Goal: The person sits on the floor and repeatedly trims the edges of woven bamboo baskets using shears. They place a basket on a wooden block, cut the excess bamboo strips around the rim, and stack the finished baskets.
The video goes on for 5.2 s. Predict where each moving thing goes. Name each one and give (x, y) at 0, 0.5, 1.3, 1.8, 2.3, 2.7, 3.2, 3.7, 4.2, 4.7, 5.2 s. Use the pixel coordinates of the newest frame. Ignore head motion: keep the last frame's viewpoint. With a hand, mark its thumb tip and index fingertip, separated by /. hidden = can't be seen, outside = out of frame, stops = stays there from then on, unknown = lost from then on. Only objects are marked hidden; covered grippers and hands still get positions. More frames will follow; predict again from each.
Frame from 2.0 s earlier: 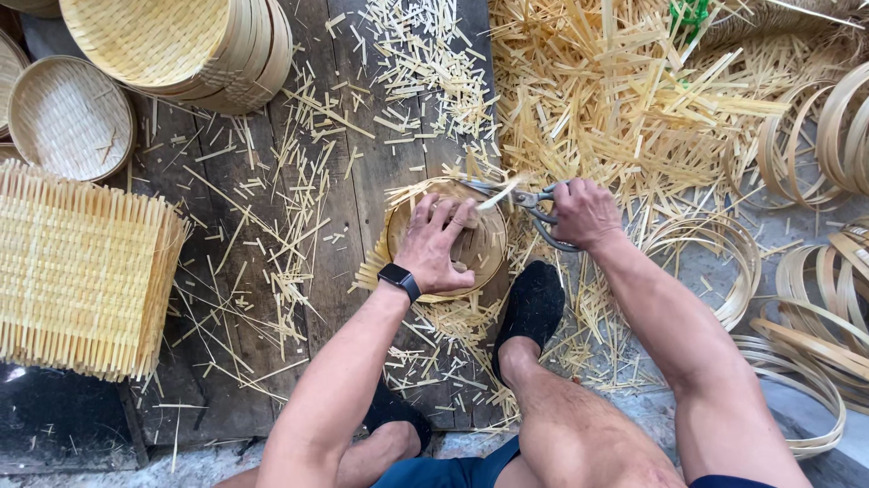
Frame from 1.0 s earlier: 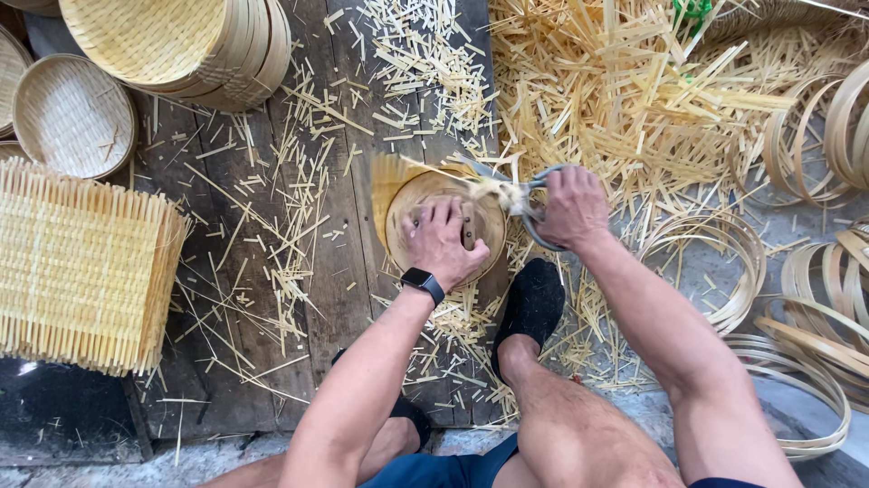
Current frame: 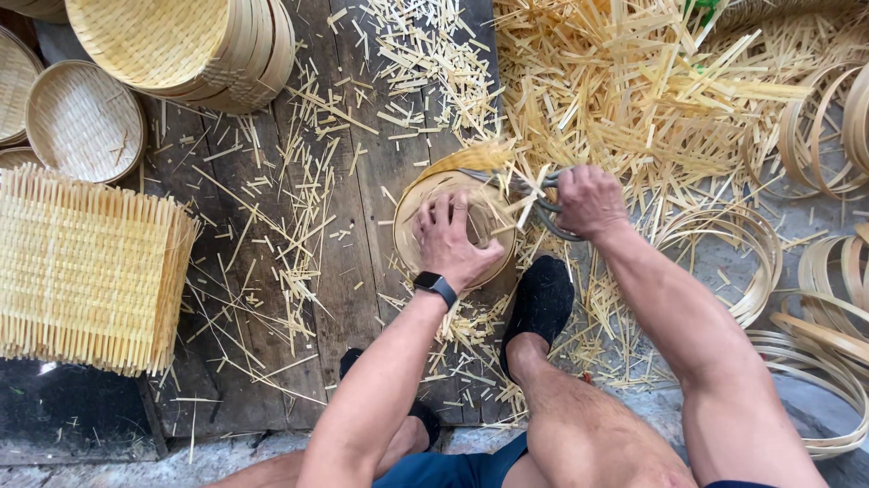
metal shears: (530, 194) (536, 196) (530, 191) (539, 179) (527, 204) (557, 180) (600, 170) stops
round wooden block with handle: (454, 229) (459, 230) (458, 237) (459, 239) (452, 226) (456, 229) (461, 244) (462, 242) (460, 248) (459, 222) (458, 228)
shallow round woven bamboo basket: (454, 228) (460, 229) (459, 237) (461, 237) (454, 225) (457, 227) (463, 241) (464, 239) (461, 248) (458, 223) (437, 229)
left hand: (494, 244)/(465, 190) (487, 264)/(491, 203) (480, 263)/(498, 244) (481, 266)/(495, 258) (473, 207)/(463, 191) (475, 212)/(463, 196) (468, 192)/(458, 177) (445, 185)/(439, 173) (415, 207)/(409, 204) (424, 254)/(431, 260) (407, 250)/(401, 214)
right hand: (564, 190)/(574, 187) (561, 203)/(576, 189) (561, 192)/(571, 185) (559, 190)/(573, 187) (540, 229)/(566, 202) (581, 189)/(596, 196) (508, 220)/(514, 215) (510, 228)/(517, 229) (514, 243)/(514, 245) (500, 257)/(497, 259) (465, 282)/(504, 191)

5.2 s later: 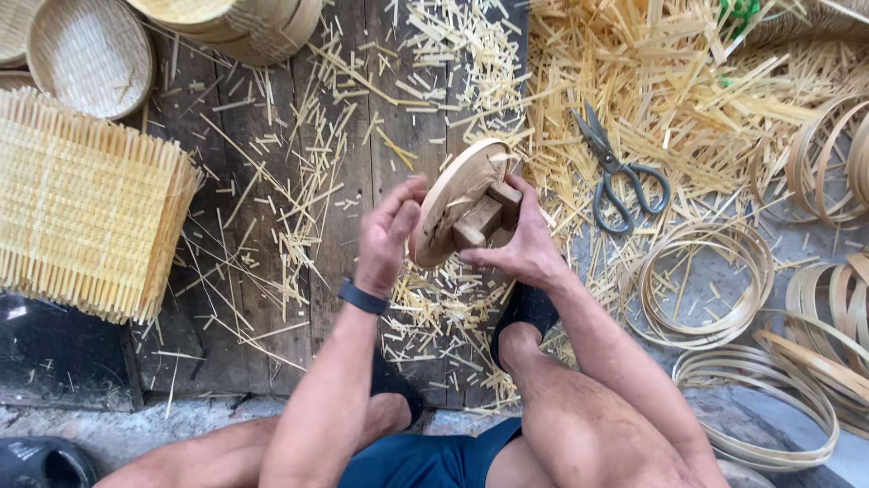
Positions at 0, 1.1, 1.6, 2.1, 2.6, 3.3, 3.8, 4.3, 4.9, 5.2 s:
round wooden block with handle: (468, 203) (559, 222) (555, 218) (535, 214) (466, 194) (467, 173) (470, 171) (461, 178) (455, 174) (455, 174)
shallow round woven bamboo basket: (451, 198) (440, 151) outside outside outside stops
square woven bamboo mat: (82, 203) (82, 203) (82, 203) (82, 203) (82, 203) (82, 203) (82, 203) (63, 200) (30, 191) (206, 144)
left hand: (418, 217)/(415, 183) (448, 218)/(459, 199) outside (219, 8)/outside (409, 184)/(404, 165) (286, 206)/(290, 200) (175, 244)/(93, 219) (136, 262)/(68, 238) (100, 268)/(102, 273) (194, 293)/(188, 274)
right hand: (470, 258)/(518, 173) (599, 245)/(578, 207) (596, 236)/(582, 206) (580, 229)/(561, 198) (526, 192)/(501, 192) (528, 205)/(507, 215) (529, 202)/(510, 209) (521, 212)/(503, 218) (527, 212)/(510, 218) (539, 201)/(513, 205)

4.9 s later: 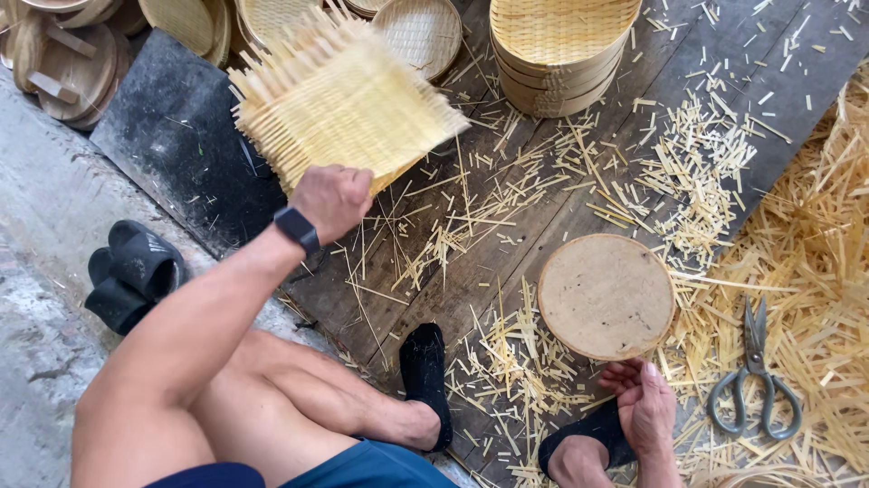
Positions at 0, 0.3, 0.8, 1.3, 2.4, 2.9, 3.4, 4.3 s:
square woven bamboo mat: (356, 108) (520, 161) (621, 310) (611, 289) (625, 280) stops
thin bamboo hoop: hidden hidden hidden hidden hidden outside outside (661, 287)
left hand: (359, 179)/(357, 182) (450, 242)/(461, 228) (571, 302)/(563, 260) (568, 270)/(564, 249) (591, 254)/(582, 210) (608, 275)/(601, 229) (740, 282)/(768, 306) (592, 204)/(598, 217)
right hand: (650, 366)/(628, 361) (676, 366)/(645, 352) (664, 350)/(673, 344) (712, 388)/(735, 396) outside outside outside (780, 324)/(780, 324)

